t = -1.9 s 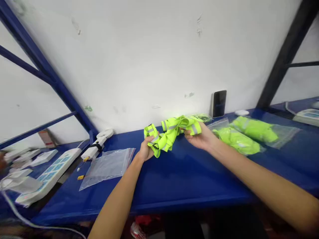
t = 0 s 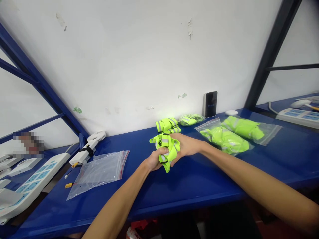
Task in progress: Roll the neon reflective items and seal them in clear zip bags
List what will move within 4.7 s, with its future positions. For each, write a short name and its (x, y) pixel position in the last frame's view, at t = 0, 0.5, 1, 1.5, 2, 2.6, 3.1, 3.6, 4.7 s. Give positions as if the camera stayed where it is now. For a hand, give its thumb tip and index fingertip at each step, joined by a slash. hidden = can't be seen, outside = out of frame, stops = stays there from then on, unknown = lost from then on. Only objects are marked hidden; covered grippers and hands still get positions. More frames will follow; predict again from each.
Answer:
neon yellow reflective vest: (166, 147) (169, 140) (173, 134) (172, 135) (167, 137) (167, 144) (162, 145) (164, 142) (164, 141)
clear zip bag: (100, 172) (100, 172) (100, 172) (100, 172) (100, 172) (100, 172) (100, 172) (100, 172) (112, 161)
left hand: (168, 147)/(175, 146) (155, 136)/(163, 133) (169, 138)/(176, 135) (178, 146)/(177, 139) (169, 142)/(173, 142) (170, 152)/(168, 140) (161, 150)/(159, 150) (157, 144)/(159, 142) (127, 162)/(126, 137)
right hand: (173, 165)/(164, 150) (166, 150)/(165, 135) (167, 138)/(168, 129) (167, 137)/(179, 112) (165, 139)/(169, 130) (174, 151)/(163, 133) (168, 158)/(158, 139) (163, 147)/(158, 134) (166, 136)/(165, 133)

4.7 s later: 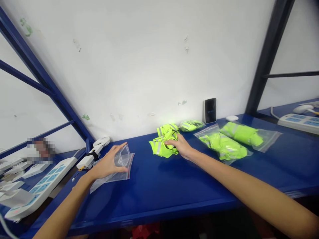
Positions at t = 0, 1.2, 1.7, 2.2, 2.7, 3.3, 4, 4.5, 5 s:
clear zip bag: (116, 165) (141, 148) (144, 148) (143, 150) (144, 150) (144, 151) (147, 148) (156, 148) (160, 147)
left hand: (130, 167)/(129, 143) (160, 154)/(155, 133) (169, 156)/(161, 137) (167, 152)/(158, 134) (167, 151)/(160, 135) (168, 152)/(160, 137) (169, 153)/(160, 136) (172, 157)/(168, 141) (171, 156)/(163, 135)
right hand: (165, 142)/(165, 139) (163, 143)/(164, 139) (161, 145)/(161, 138) (162, 147)/(162, 138) (161, 147)/(161, 137) (164, 148)/(163, 136) (161, 150)/(163, 141) (162, 151)/(160, 142) (162, 150)/(165, 145)

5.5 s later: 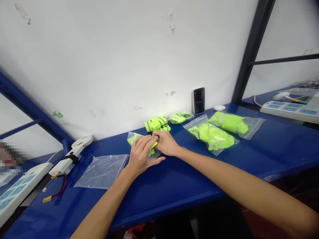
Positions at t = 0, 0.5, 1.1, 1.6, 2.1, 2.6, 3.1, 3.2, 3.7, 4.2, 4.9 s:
neon yellow reflective vest: (146, 143) (145, 147) (142, 144) (145, 141) (137, 145) (136, 146) (138, 147) stops
clear zip bag: (145, 145) (144, 148) (142, 145) (144, 143) (137, 145) (136, 146) (138, 146) stops
left hand: (162, 156)/(158, 138) (146, 146)/(149, 137) (141, 144)/(147, 137) (148, 148)/(147, 133) (146, 143)/(145, 135) (146, 139)/(145, 135) (150, 134)/(151, 136) (151, 133)/(151, 135) stops
right hand: (153, 144)/(155, 144) (149, 144)/(154, 148) (156, 141)/(154, 140) (156, 133)/(154, 137) (149, 143)/(145, 143) (149, 146)/(150, 148) (152, 141)/(152, 145) (153, 140)/(153, 144) (153, 140)/(154, 140) (154, 140)/(152, 142) (153, 141)/(152, 142)

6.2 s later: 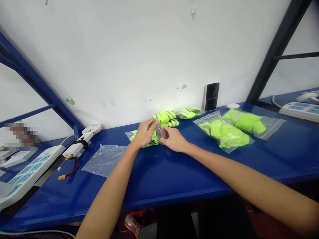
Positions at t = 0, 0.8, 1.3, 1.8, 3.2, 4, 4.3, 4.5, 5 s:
neon yellow reflective vest: (148, 138) (146, 134) (147, 135) (145, 135) (144, 135) (175, 154) stops
clear zip bag: (148, 137) (146, 134) (146, 134) (145, 134) (144, 135) (174, 155) stops
left hand: (157, 122)/(156, 129) (150, 121)/(153, 121) (155, 123)/(157, 125) (157, 124)/(158, 128) (149, 121)/(152, 124) (162, 131)/(156, 139) (164, 136)/(160, 142) stops
right hand: (162, 138)/(164, 137) (162, 130)/(160, 131) (166, 135)/(159, 137) (167, 141)/(161, 140) (161, 136)/(160, 131) (162, 132)/(165, 138) (163, 136)/(165, 140) (163, 135)/(164, 140) (165, 134)/(164, 138)

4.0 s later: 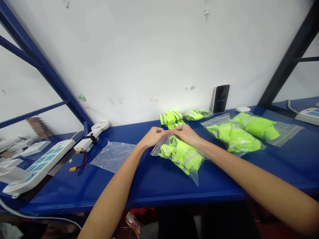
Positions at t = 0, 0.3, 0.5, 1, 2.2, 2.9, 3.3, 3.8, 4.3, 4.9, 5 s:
neon yellow reflective vest: (181, 155) (182, 155) (182, 155) (181, 154) (182, 155) (181, 155) (180, 153) (172, 141) (138, 123) stops
clear zip bag: (180, 155) (181, 156) (181, 156) (181, 155) (182, 157) (182, 155) (180, 154) (172, 142) (137, 124) stops
left hand: (169, 131)/(162, 139) (171, 136)/(166, 142) (170, 136)/(165, 142) (171, 136)/(167, 141) (174, 137)/(168, 141) (172, 135)/(167, 140) (170, 132)/(165, 139) (161, 126)/(158, 132) (130, 124)/(125, 121) (158, 132)/(161, 129) (157, 131)/(159, 127)
right hand: (169, 132)/(172, 138) (170, 136)/(172, 140) (170, 135)/(170, 140) (172, 134)/(170, 138) (173, 135)/(171, 139) (172, 132)/(171, 138) (172, 130)/(170, 136) (178, 120)/(173, 121) (180, 127)/(176, 120) (173, 129)/(169, 116) (172, 128)/(169, 118)

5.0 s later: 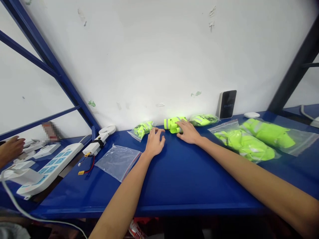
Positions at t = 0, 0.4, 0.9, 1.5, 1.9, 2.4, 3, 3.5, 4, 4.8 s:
neon yellow reflective vest: (175, 124) (170, 133) (178, 134) (181, 135) (177, 139) (174, 138) (175, 136) (179, 135) (174, 142) (175, 140)
clear zip bag: (118, 161) (118, 161) (118, 161) (118, 161) (118, 161) (118, 161) (118, 161) (118, 161) (122, 164) (150, 149)
left hand: (163, 136)/(165, 131) (169, 142)/(167, 127) (177, 140)/(171, 125) (175, 133)/(172, 124) (176, 133)/(171, 126) (175, 135)/(171, 132) (173, 134)/(171, 128) (164, 137)/(164, 128) (128, 180)/(135, 154) (175, 148)/(170, 127)
right hand: (178, 133)/(175, 123) (173, 135)/(173, 132) (177, 128)/(177, 130) (179, 124)/(179, 131) (175, 127)/(175, 133) (174, 128)/(173, 124) (174, 129)/(172, 121) (177, 124)/(177, 127) (172, 130)/(172, 134) (175, 129)/(175, 133)

